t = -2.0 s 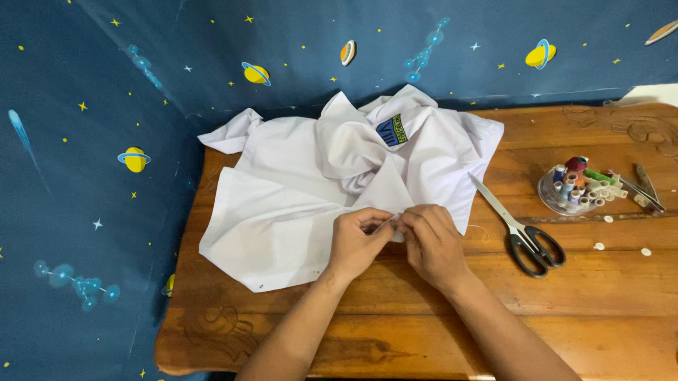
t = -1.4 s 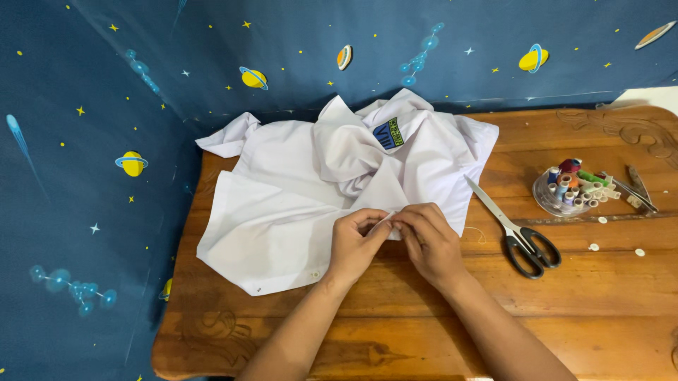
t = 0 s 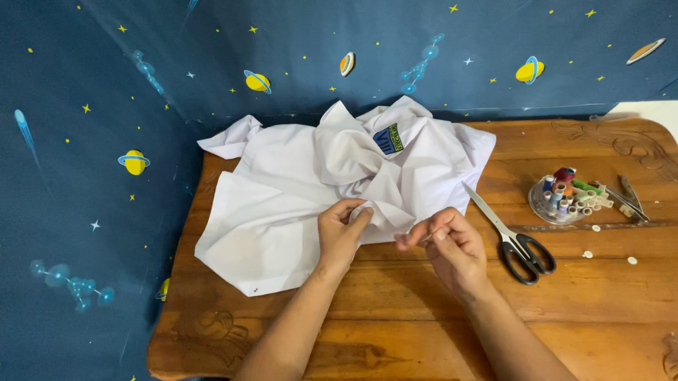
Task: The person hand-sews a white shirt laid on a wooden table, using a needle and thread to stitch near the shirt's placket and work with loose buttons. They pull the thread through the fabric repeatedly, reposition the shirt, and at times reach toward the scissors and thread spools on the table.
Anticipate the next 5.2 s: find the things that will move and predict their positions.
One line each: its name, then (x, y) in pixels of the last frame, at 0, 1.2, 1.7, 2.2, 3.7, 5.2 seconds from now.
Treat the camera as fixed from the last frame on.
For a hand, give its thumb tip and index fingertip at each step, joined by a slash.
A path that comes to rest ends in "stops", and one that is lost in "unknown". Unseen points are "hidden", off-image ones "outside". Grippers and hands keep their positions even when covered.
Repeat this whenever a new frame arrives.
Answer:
sewing needle with thread: (427, 238) (391, 233) (390, 231) (389, 232) (390, 233) (409, 237)
left hand: (369, 211)/(369, 204) (378, 222)/(379, 218) (385, 225)/(384, 218) (385, 222)/(382, 218) (379, 222)/(384, 219) (398, 239)/(402, 235)
right hand: (439, 233)/(434, 234) (399, 236)/(394, 232) (399, 234)/(394, 227) (401, 234)/(395, 227) (399, 235)/(396, 228) (412, 236)/(405, 236)

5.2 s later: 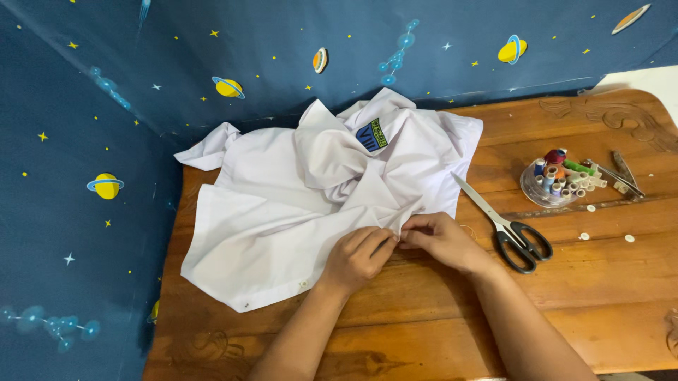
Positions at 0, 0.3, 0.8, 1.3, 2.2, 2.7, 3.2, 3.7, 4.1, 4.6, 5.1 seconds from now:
sewing needle with thread: (400, 237) (399, 237) (399, 237) (401, 238) (400, 240) (399, 231) (420, 214) (465, 206) (499, 204) (514, 202) (536, 202)
left hand: (388, 242)/(391, 238) (390, 245)/(392, 241) (392, 243)/(394, 241) (393, 248)/(395, 245) (391, 253)/(397, 246) (387, 248)/(394, 243) (386, 250)/(389, 246) (404, 260)/(403, 247) (400, 257)/(398, 253) (404, 261)/(399, 245) (406, 265)/(408, 257)
right hand: (403, 235)/(396, 236) (403, 238)/(402, 240) (403, 239)/(400, 239) (406, 237)/(415, 238) (403, 239)/(399, 238) (401, 235)/(398, 237) (434, 207)/(428, 213) (475, 202)/(472, 204) (504, 208)/(499, 207) (517, 207)/(514, 202) (553, 202)/(547, 205)

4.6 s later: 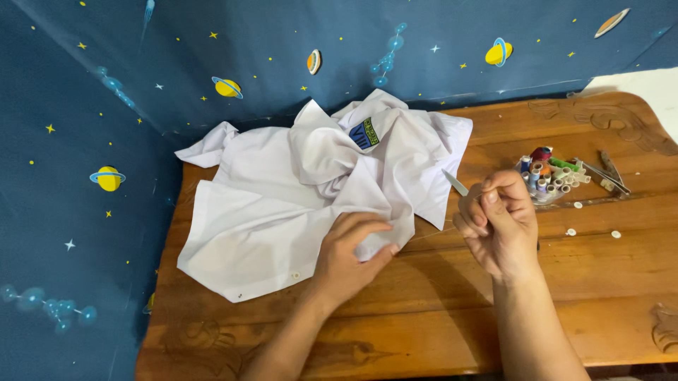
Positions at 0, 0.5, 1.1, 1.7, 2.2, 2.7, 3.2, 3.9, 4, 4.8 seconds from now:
sewing needle with thread: (490, 189) (510, 189) (451, 212) (422, 243) (391, 225) (390, 224) (387, 222) (383, 222) (381, 222) (371, 222)
left hand: (388, 250)/(383, 234) (393, 257)/(395, 250) (350, 235)/(349, 235) (365, 214)/(347, 206) (373, 217)/(361, 213) (378, 225)/(372, 218) (377, 221)/(370, 215) (370, 222)/(366, 218) (369, 220)/(366, 217) (366, 221)/(362, 224)
right hand: (494, 195)/(490, 190) (526, 189)/(521, 191) (456, 214)/(453, 214) (432, 250)/(422, 246) (406, 234)/(400, 223) (403, 234)/(399, 219) (397, 235)/(393, 224) (390, 227)/(390, 218) (388, 228)/(388, 220) (381, 222)/(378, 216)

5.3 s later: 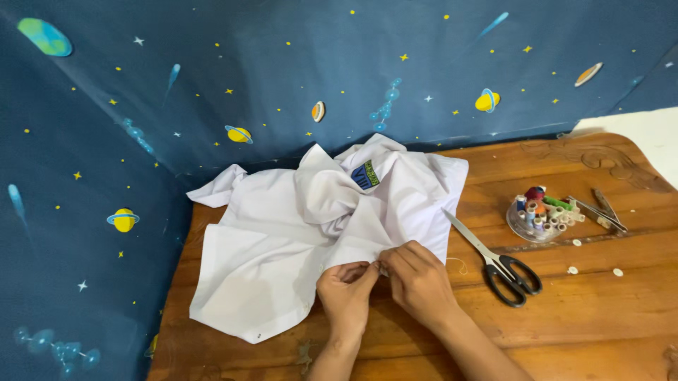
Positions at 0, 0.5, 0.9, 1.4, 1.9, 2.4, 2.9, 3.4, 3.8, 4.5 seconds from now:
sewing needle with thread: (379, 262) (374, 264) (379, 262) (385, 255) (384, 254) (413, 239) (375, 263) (367, 258) (363, 256) (405, 263)
left hand: (375, 263)/(369, 263) (368, 262)/(357, 261) (366, 280)/(371, 263) (372, 263)/(373, 255) (359, 260)/(356, 254) (358, 263)/(358, 260) (360, 259)/(358, 257) (368, 262)/(369, 261) (364, 259)/(364, 259) (349, 244)/(350, 243)
right hand: (391, 265)/(384, 260) (379, 272)/(383, 260) (392, 270)/(390, 263) (405, 264)/(398, 255) (389, 265)/(384, 249) (417, 239)/(411, 234) (383, 271)/(378, 261) (378, 260)/(375, 255) (372, 259)/(371, 254) (413, 258)/(409, 260)

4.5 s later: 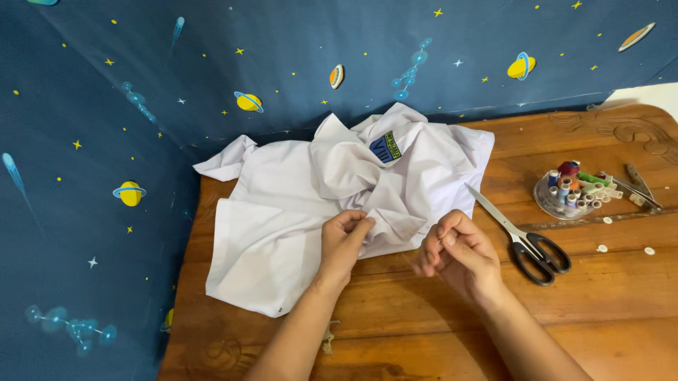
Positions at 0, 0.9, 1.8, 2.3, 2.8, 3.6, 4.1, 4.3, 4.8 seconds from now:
sewing needle with thread: (440, 241) (397, 249) (396, 241) (398, 239) (401, 240) (407, 253) (405, 249) (408, 249) (413, 252)
left hand: (372, 220)/(372, 220) (387, 233)/(386, 229) (391, 232)/(388, 228) (391, 234)/(392, 229) (396, 237)/(398, 233) (402, 249)/(400, 250) (397, 246)/(399, 244) (398, 247)/(401, 245) (403, 256)/(406, 251)
right hand: (449, 236)/(444, 238) (405, 250)/(397, 250) (408, 245)/(404, 237) (408, 243)/(405, 238) (404, 241)/(401, 237) (415, 248)/(406, 252) (406, 249)/(406, 248) (412, 250)/(410, 245) (417, 249)/(416, 255)

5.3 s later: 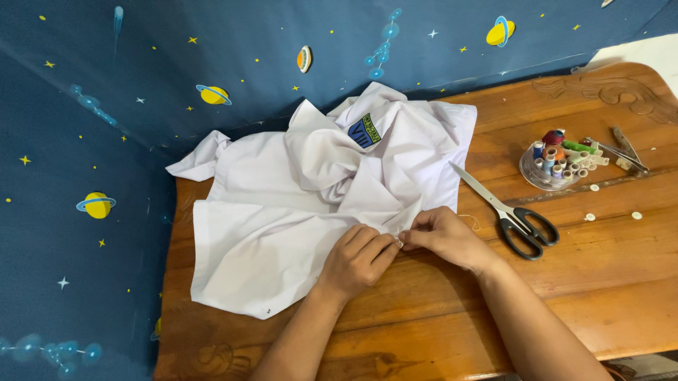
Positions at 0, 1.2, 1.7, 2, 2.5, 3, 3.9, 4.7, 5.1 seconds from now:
sewing needle with thread: (399, 240) (400, 239) (402, 240) (384, 224) (387, 218) (388, 219) (399, 238) (390, 226) (393, 227)
left hand: (389, 249)/(393, 244) (396, 246)/(395, 247) (391, 248)/(395, 243) (380, 232)/(384, 228) (387, 236)/(386, 231) (382, 235)/(386, 235) (389, 246)/(392, 241) (382, 234)/(383, 232) (389, 235)/(385, 237)
right hand: (403, 235)/(402, 240) (404, 235)/(412, 235) (408, 238)/(422, 238) (422, 226)/(421, 209) (410, 234)/(411, 224) (412, 222)/(409, 220) (399, 232)/(395, 229) (443, 223)/(433, 204) (407, 233)/(396, 214)

